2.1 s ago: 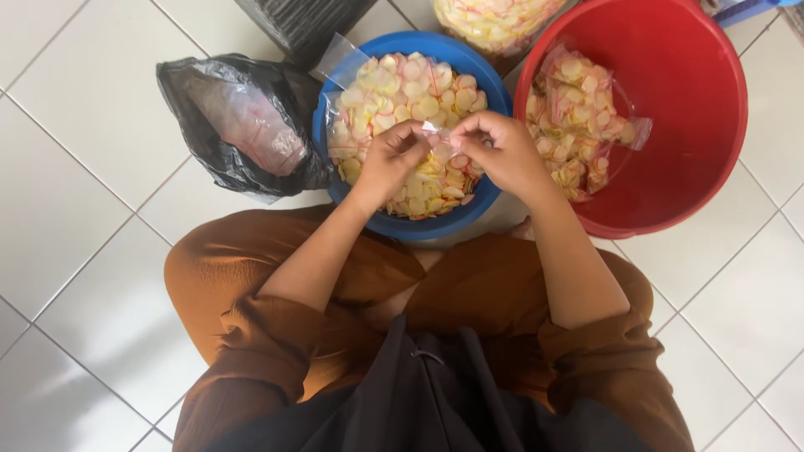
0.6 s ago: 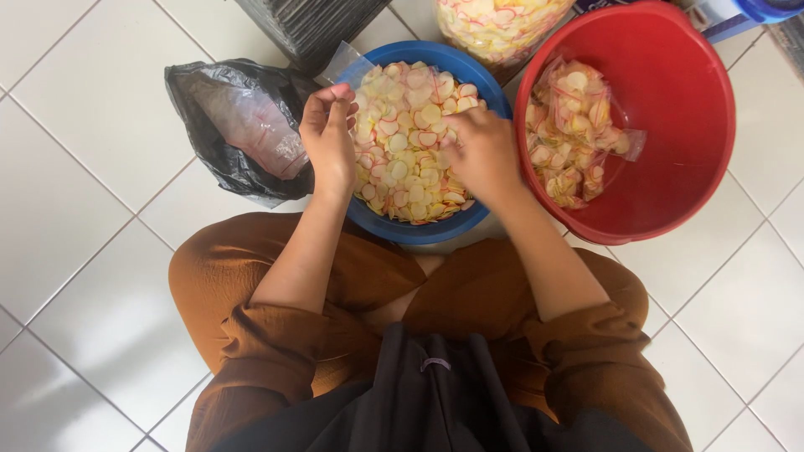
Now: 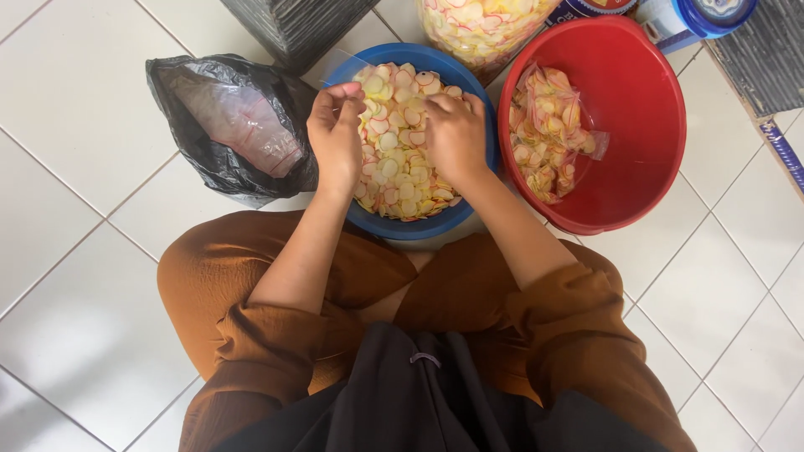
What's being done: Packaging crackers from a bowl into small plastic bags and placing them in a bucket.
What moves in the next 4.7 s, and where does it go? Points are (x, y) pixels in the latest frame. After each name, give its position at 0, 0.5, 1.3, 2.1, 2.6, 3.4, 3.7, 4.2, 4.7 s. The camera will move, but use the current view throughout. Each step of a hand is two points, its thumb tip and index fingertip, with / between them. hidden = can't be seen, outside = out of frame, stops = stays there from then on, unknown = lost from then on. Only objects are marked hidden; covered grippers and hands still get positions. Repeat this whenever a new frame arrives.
small clear plastic bag: (382, 103) (453, 162) (441, 151) (399, 133) (416, 141) (424, 153) stops
left hand: (350, 101)/(357, 89) (462, 205)/(465, 129) (461, 177)/(451, 127) (386, 89)/(410, 96) (440, 150)/(417, 125) (433, 178)/(429, 136) stops
right hand: (438, 118)/(421, 103) (471, 151)/(460, 140) (478, 129)/(467, 120) (419, 208)/(413, 175) (452, 151)/(449, 131) (452, 151)/(444, 133) (455, 152)/(447, 131) (453, 147)/(445, 130) (446, 177)/(450, 161)

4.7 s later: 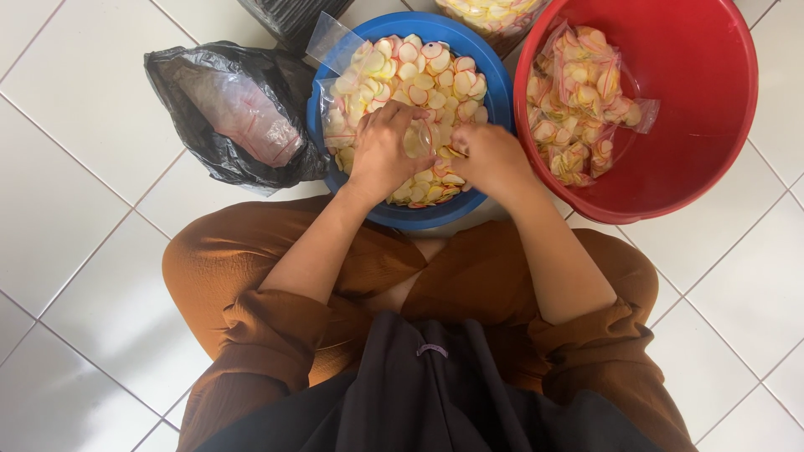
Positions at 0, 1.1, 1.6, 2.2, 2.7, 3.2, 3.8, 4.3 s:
right hand: (448, 163)/(454, 144) (456, 134)/(453, 117) (456, 132)/(453, 106) (445, 137)/(439, 115) (443, 135)/(437, 117) (445, 133)/(436, 116) (448, 136)/(438, 121) (447, 141)/(436, 123)

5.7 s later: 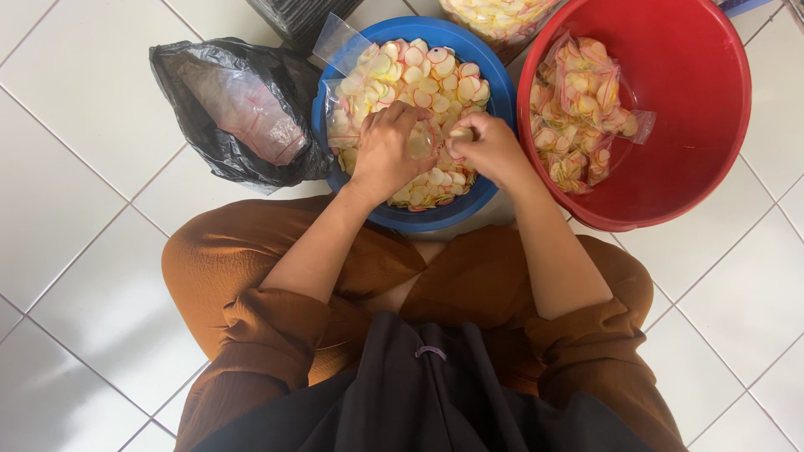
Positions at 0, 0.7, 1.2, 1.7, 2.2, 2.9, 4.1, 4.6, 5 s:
small clear plastic bag: (421, 142) (422, 143) (423, 143) (422, 143) (399, 114) (421, 137) stops
handful of round crackers: hidden hidden hidden hidden hidden (465, 129) (454, 135) (447, 134) (453, 132)
left hand: (434, 162)/(427, 119) (433, 166)/(429, 121) (433, 166)/(430, 121) (433, 165)/(429, 122) (421, 117)/(399, 95) (432, 157)/(427, 120) (432, 164)/(433, 123) stops
right hand: (446, 154)/(448, 138) (454, 135)/(450, 113) (454, 139)/(443, 122) (457, 150)/(455, 133) (434, 186)/(437, 154) (462, 135)/(459, 113) (455, 135)/(453, 117) stops

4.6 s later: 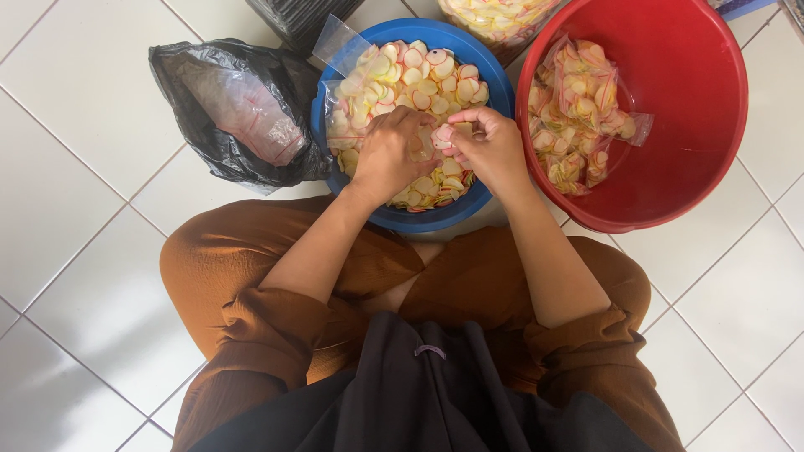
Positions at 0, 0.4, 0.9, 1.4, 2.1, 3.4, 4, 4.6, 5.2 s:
small clear plastic bag: (425, 143) (423, 143) (425, 143) (423, 143) (420, 140) (407, 130) (423, 135) (433, 143) (434, 142)
handful of round crackers: hidden hidden hidden hidden hidden hidden (460, 149) (450, 129) (438, 139)
left hand: (432, 167)/(431, 125) (431, 166)/(431, 124) (432, 165)/(431, 124) (433, 166)/(431, 125) (432, 153)/(427, 120) (431, 120)/(420, 110) (430, 147)/(417, 127) (441, 166)/(432, 130) (441, 168)/(432, 130)
right hand: (448, 135)/(448, 120) (454, 134)/(450, 117) (455, 135)/(446, 118) (450, 140)/(437, 117) (429, 146)/(437, 143) (448, 187)/(448, 156) (459, 156)/(462, 148) (456, 133)/(453, 125) (439, 137)/(445, 122)

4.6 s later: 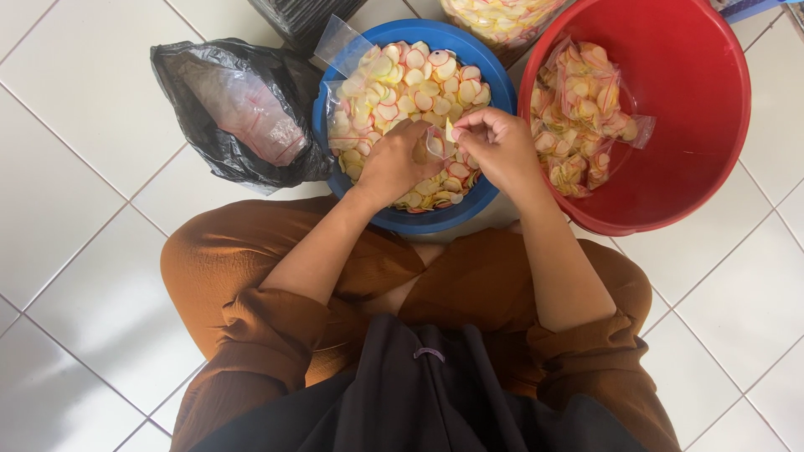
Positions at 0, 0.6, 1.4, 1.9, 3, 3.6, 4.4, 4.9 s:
small clear plastic bag: (435, 144) (436, 144) (430, 141) (428, 139) (431, 134) (589, 72) (589, 84) (589, 84)
small clear plastic bag: (343, 116) (343, 116) (343, 116) (343, 116) (343, 116) (349, 104) (391, 132) (435, 131)
handful of round crackers: (451, 131) (439, 140) (430, 139) hidden hidden hidden hidden hidden
left hand: (442, 167)/(434, 132) (442, 169)/(434, 132) (439, 162)/(428, 130) (433, 159)/(424, 131) (420, 119)/(423, 122) (329, 79)/(335, 70) (372, 148)/(375, 151) (444, 136)/(412, 114)
right hand: (457, 135)/(455, 127) (441, 138)/(446, 123) (444, 138)/(443, 136) (436, 152)/(430, 145) (447, 127)/(450, 129) (600, 73)/(609, 58) (447, 132)/(451, 110) (437, 128)/(444, 137)

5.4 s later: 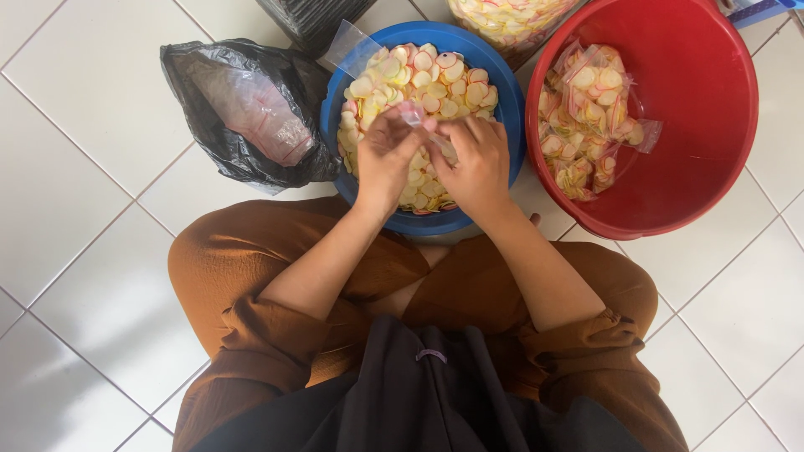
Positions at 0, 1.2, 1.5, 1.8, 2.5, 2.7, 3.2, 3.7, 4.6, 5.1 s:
small clear plastic bag: (427, 129) (427, 143) (432, 150) (413, 133) (416, 136) (420, 139) stops
left hand: (439, 122)/(417, 105) (435, 165)/(437, 122) (438, 165)/(442, 132) (422, 142)/(415, 109) (427, 152)/(420, 118) (429, 160)/(427, 120) stops
right hand: (428, 136)/(436, 132) (439, 147)/(437, 136) (435, 149)/(438, 138) (456, 139)/(453, 131) (455, 151)/(459, 134) (462, 136)/(464, 126) (456, 132)/(459, 125) (453, 131)/(456, 126) (455, 141)/(451, 132) (453, 150)/(447, 132)

